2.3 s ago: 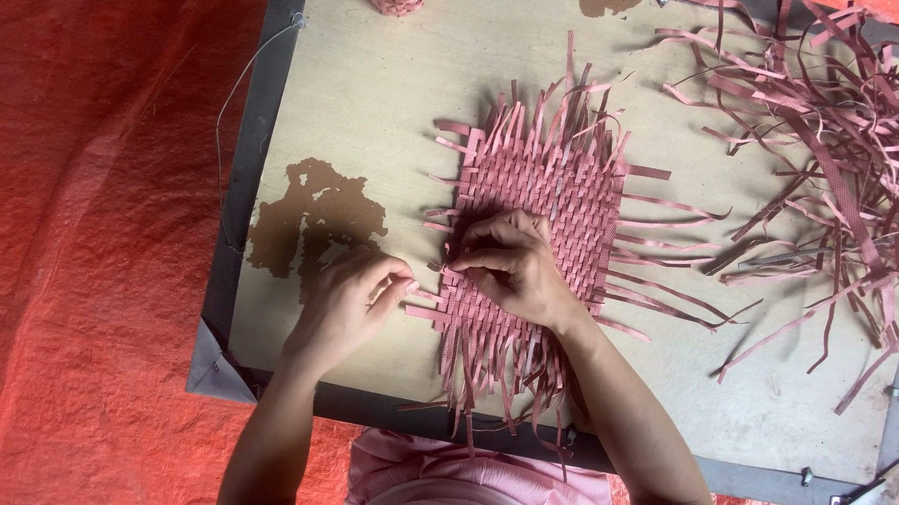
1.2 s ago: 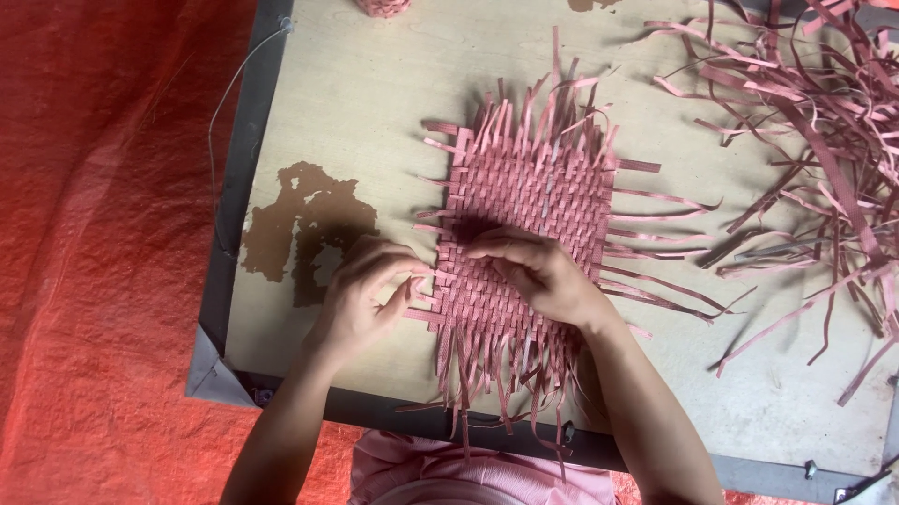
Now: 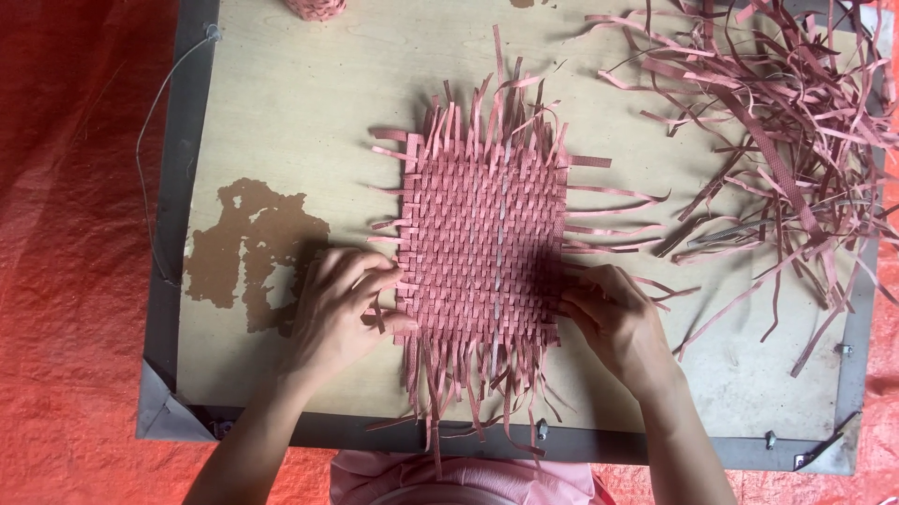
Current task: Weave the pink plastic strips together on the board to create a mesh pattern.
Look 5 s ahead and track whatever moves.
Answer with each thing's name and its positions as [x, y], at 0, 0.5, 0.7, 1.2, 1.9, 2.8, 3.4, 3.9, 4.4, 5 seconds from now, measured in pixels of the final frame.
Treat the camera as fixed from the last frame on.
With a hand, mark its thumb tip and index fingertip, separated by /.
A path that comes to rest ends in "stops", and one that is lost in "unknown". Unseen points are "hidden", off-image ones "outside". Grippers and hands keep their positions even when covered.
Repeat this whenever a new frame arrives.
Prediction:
pink woven strip mat: [483, 245] [483, 247] [480, 249] [483, 245] [481, 245] [489, 260] [502, 268] [501, 268] [511, 267] [512, 263]
left hand: [418, 322]/[401, 276] [418, 327]/[398, 279] [426, 334]/[379, 264] [529, 342]/[521, 269] [520, 345]/[539, 302] [395, 316]/[402, 288] [402, 322]/[408, 323] [394, 319]/[397, 328] [412, 308]/[419, 307] [397, 293]/[403, 306]
right hand: [567, 300]/[566, 296] [555, 301]/[557, 293] [552, 296]/[556, 293] [561, 295]/[560, 290] [570, 296]/[561, 288] [532, 282]/[510, 271] [481, 290]/[469, 280] [480, 290]/[473, 289] [420, 319]/[409, 302] [426, 316]/[422, 303]

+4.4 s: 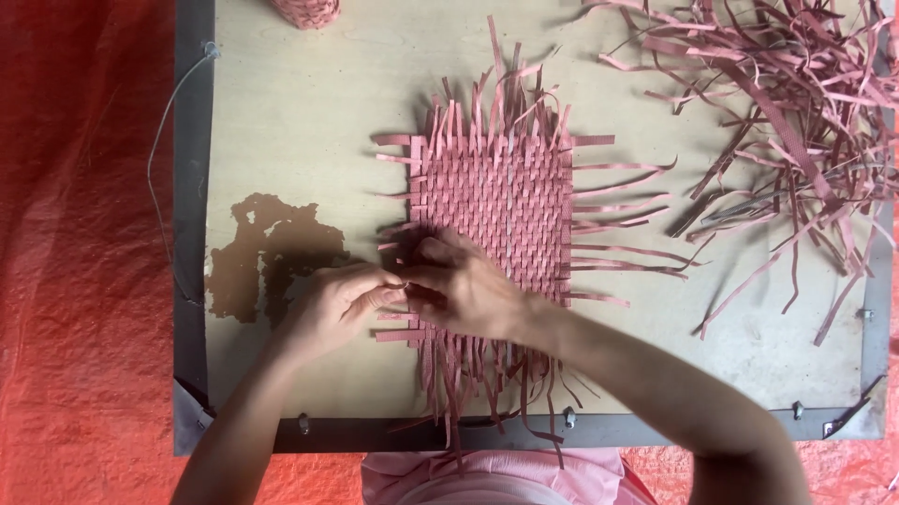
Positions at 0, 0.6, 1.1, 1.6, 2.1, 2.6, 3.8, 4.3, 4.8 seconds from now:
left hand: [398, 290]/[406, 289] [384, 278]/[392, 290] [394, 290]/[400, 273] [502, 299]/[512, 286] [491, 291]/[511, 278] [490, 277]/[503, 268] [508, 283]/[497, 263] stops
right hand: [407, 300]/[395, 284] [413, 298]/[409, 285] [431, 285]/[423, 275] [551, 273]/[558, 274] [565, 265]/[579, 262] [559, 271]/[578, 271] [552, 291]/[565, 275] [553, 291]/[565, 264] [555, 292]/[566, 267]

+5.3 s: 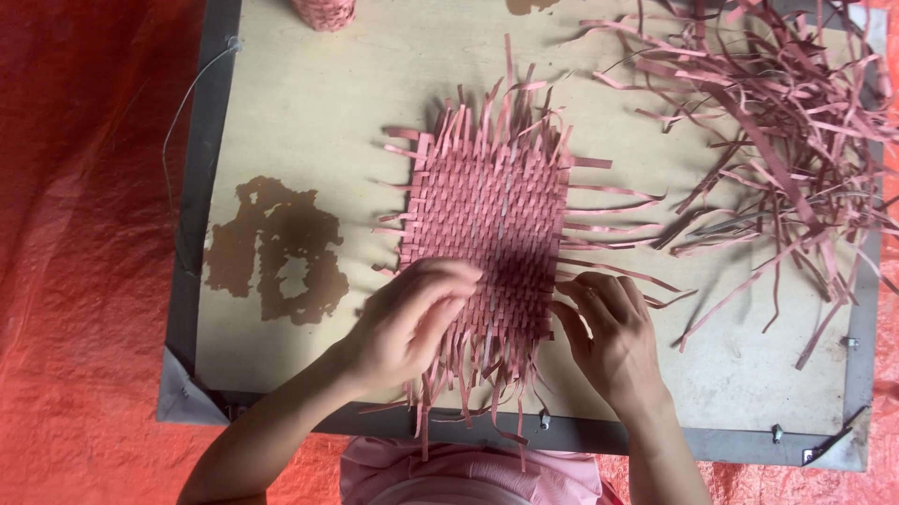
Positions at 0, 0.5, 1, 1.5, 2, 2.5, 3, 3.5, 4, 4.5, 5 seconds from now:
pink woven strip mat: [480, 245] [468, 241] [468, 237] [463, 243] [463, 243] [468, 237] [462, 241] [464, 250] [465, 252] [467, 245] [468, 242]
left hand: [455, 303]/[473, 293] [359, 333]/[347, 301] [376, 327]/[370, 296] [373, 313]/[372, 295] [375, 320]/[374, 290] [384, 315]/[385, 289] [409, 351]/[416, 340] [400, 346]/[407, 341] [410, 348]/[413, 348] [419, 349]/[422, 337] [419, 350]/[430, 335]
right hand: [553, 302]/[557, 286] [458, 332]/[463, 308] [433, 330]/[433, 314] [428, 323]/[429, 321] [477, 340]/[479, 329] [477, 327]/[488, 323] [429, 360]/[432, 345] [422, 360]/[419, 362] [441, 335]/[445, 338] [450, 297]/[445, 293] [454, 308]/[447, 303]

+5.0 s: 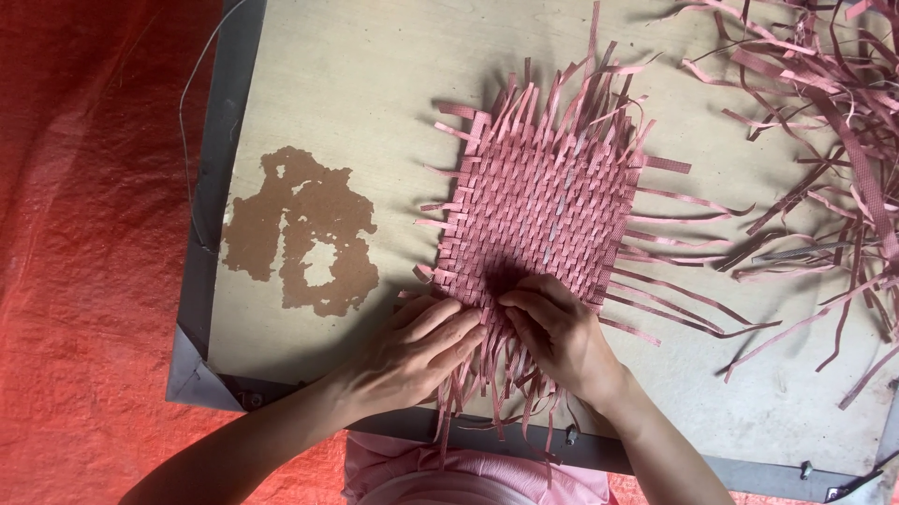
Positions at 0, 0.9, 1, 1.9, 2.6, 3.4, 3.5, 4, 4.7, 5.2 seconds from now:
left hand: [468, 347]/[482, 333] [464, 347]/[494, 328] [463, 351]/[490, 331] [467, 332]/[491, 314] [474, 338]/[482, 311] [462, 325]/[480, 321] [463, 324]/[481, 321] [470, 359]/[475, 349] [472, 363]/[468, 349] [468, 328]/[475, 323]
right hand: [510, 307]/[502, 300] [515, 312]/[506, 297] [515, 313]/[507, 296] [506, 318]/[500, 294] [480, 358]/[489, 298] [496, 333]/[489, 304] [496, 334]/[493, 304] [507, 326]/[495, 301] stops

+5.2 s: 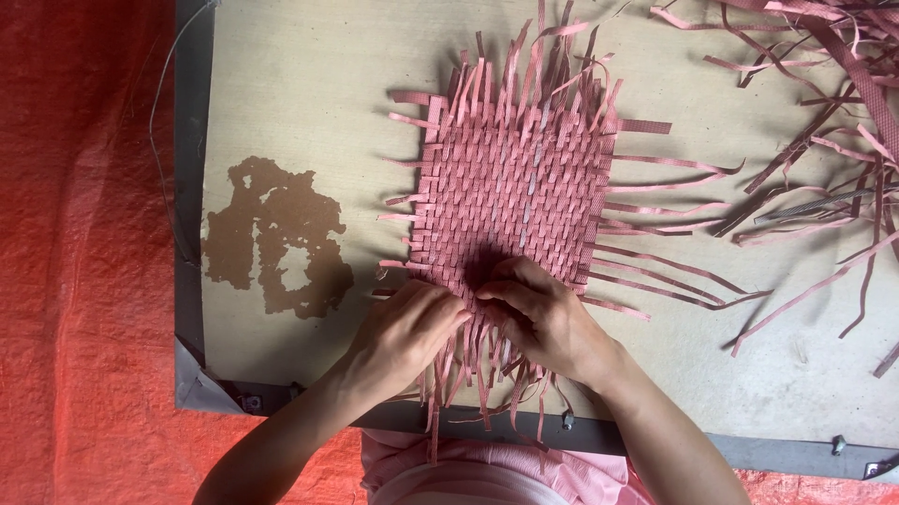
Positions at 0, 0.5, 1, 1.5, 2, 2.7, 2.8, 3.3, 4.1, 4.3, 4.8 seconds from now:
left hand: [457, 314]/[462, 307] [463, 325]/[468, 311] [460, 326]/[464, 301] [464, 325]/[468, 314] [463, 318]/[471, 314] [458, 326]/[461, 334] [453, 327]/[458, 334] [452, 319]/[459, 315] [447, 330]/[465, 305] [446, 320]/[468, 303] [442, 357]/[457, 329]
right hand: [487, 307]/[478, 295] [491, 307]/[483, 295] [494, 307]/[486, 296] [493, 308]/[486, 297] [493, 311]/[487, 300] [498, 329]/[490, 326] [496, 331]/[487, 327] [499, 330]/[491, 324] [489, 320]/[476, 296] stops

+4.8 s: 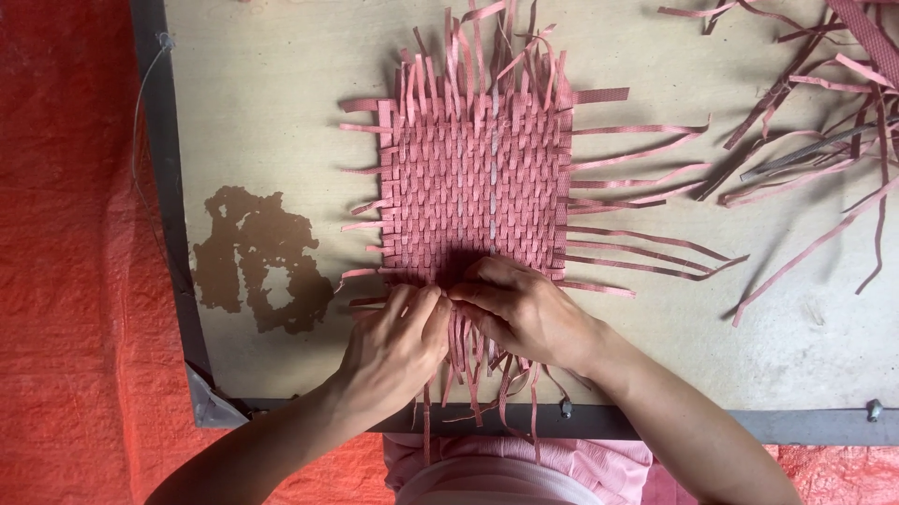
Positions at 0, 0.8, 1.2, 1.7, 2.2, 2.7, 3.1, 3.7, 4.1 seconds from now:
pink woven strip mat: [473, 209] [482, 209] [480, 210] [481, 206] [484, 201] [490, 202] [485, 204] stops
left hand: [437, 355]/[446, 326] [450, 324]/[451, 311] [432, 335]/[449, 310] [440, 305]/[445, 305] [434, 312]/[446, 312] [445, 322]/[447, 328] [446, 307]/[442, 306] [445, 305]/[445, 313] [449, 327]/[443, 343]
right hand: [460, 311]/[449, 291] [471, 310]/[457, 289] [470, 309]/[456, 287] [471, 302]/[462, 292] [461, 297]/[453, 289] [480, 286]/[472, 277] [472, 287]/[466, 277] [467, 286]/[472, 279] [470, 288]/[468, 289]

